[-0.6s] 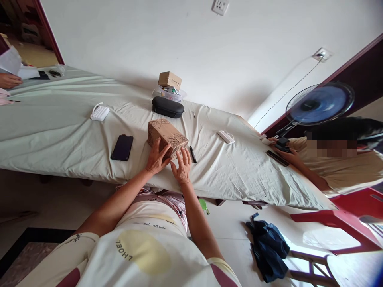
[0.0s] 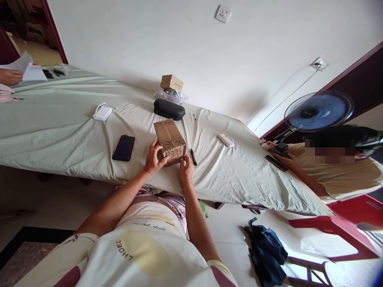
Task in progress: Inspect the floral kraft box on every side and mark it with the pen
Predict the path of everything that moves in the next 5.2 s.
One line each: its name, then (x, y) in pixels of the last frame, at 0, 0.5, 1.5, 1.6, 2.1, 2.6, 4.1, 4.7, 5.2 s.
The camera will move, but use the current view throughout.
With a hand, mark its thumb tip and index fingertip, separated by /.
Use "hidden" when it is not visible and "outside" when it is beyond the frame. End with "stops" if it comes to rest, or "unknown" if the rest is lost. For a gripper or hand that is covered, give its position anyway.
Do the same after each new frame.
floral kraft cardboard box: (170, 141) (174, 141) (175, 142) (174, 142) (175, 142) (176, 142) (178, 143) (182, 146) (183, 148)
left hand: (168, 157)/(162, 147) (159, 150)/(157, 152) (161, 155)/(160, 157) (162, 153)/(158, 149) (160, 150)/(160, 146) (160, 154)/(159, 152) (167, 158)/(159, 141) (168, 162)/(163, 143) (166, 163)/(164, 143)
right hand: (182, 159)/(183, 153) (185, 160)/(189, 152) (189, 159)/(188, 157) (190, 159)/(188, 158) (189, 158)/(190, 158) (179, 160)/(181, 162) (173, 163)/(171, 159) (182, 159)/(185, 151) (193, 160)/(205, 153)

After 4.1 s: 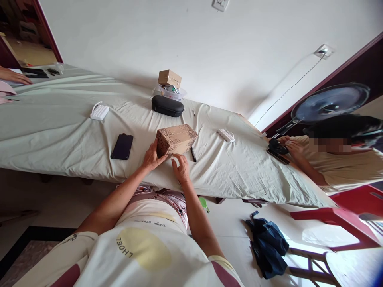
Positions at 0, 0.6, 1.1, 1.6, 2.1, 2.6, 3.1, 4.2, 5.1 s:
floral kraft cardboard box: (177, 140) (181, 142) (182, 145) (176, 141) (174, 140) (175, 141) (175, 140) (170, 140) (172, 141)
left hand: (167, 155)/(157, 139) (168, 159)/(162, 140) (165, 160)/(163, 140) (159, 148)/(159, 139) (157, 146)/(154, 143) (161, 149)/(157, 139) (165, 153)/(172, 147) (157, 151)/(155, 136) (159, 150)/(150, 135)
right hand: (173, 160)/(171, 156) (181, 156)/(185, 147) (193, 156)/(205, 149) unknown

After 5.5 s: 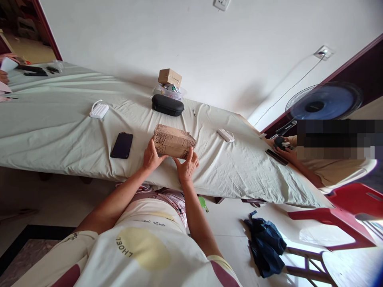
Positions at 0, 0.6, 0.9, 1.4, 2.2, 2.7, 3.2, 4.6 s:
left hand: (168, 155)/(153, 138) (161, 148)/(151, 137) (153, 144)/(153, 140) (155, 150)/(154, 146) (156, 152)/(154, 149) stops
right hand: (176, 156)/(190, 147) (189, 157)/(193, 151) (193, 157)/(195, 151) (182, 159)/(190, 150) (177, 149)/(185, 141) (165, 140)/(166, 133) (165, 139)/(166, 134) (190, 145)/(187, 137)

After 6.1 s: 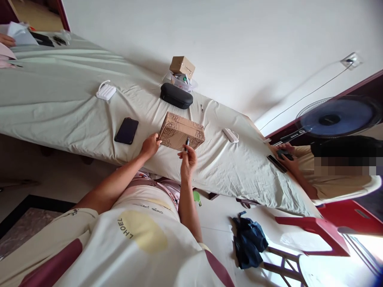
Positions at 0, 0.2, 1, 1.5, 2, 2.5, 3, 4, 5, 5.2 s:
black marker pen: (187, 146) (176, 140) (177, 145) (168, 151) (165, 152) (211, 138) (196, 148) (197, 146) (199, 144) (200, 142)
right hand: (185, 152)/(185, 147) (174, 146)/(174, 142) (179, 142)/(179, 140) (169, 147)/(169, 146) (166, 147)/(167, 145) (209, 143)/(212, 137) (197, 149)/(195, 145) (199, 148)/(197, 145) stops

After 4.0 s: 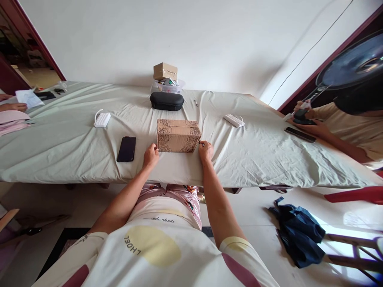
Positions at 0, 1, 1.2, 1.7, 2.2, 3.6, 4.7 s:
left hand: (156, 149)/(158, 149) (155, 149)/(157, 149) (156, 149)/(157, 149) (156, 149)/(158, 149) (157, 150)/(159, 149) (156, 150)/(159, 149) (144, 170)/(147, 168)
right hand: (202, 145)/(200, 142) (202, 145)/(199, 142) (203, 145)/(199, 141) (201, 145)/(199, 142) (201, 146)/(199, 144) (200, 146)/(200, 145) (222, 179)/(221, 176)

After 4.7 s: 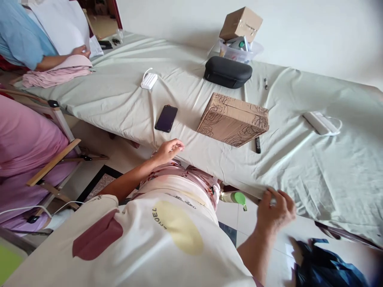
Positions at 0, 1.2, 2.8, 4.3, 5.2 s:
dark smartphone: (166, 118) (166, 118) (166, 118) (177, 131) (207, 139)
left hand: (179, 147)/(181, 146) (130, 121)/(125, 115) (129, 116)/(127, 117) (171, 136)/(170, 132) (189, 149)/(190, 141)
right hand: (268, 191)/(267, 187) (311, 204)/(319, 202) (355, 240)/(354, 235) (202, 160)/(200, 154) (206, 166)/(209, 158)

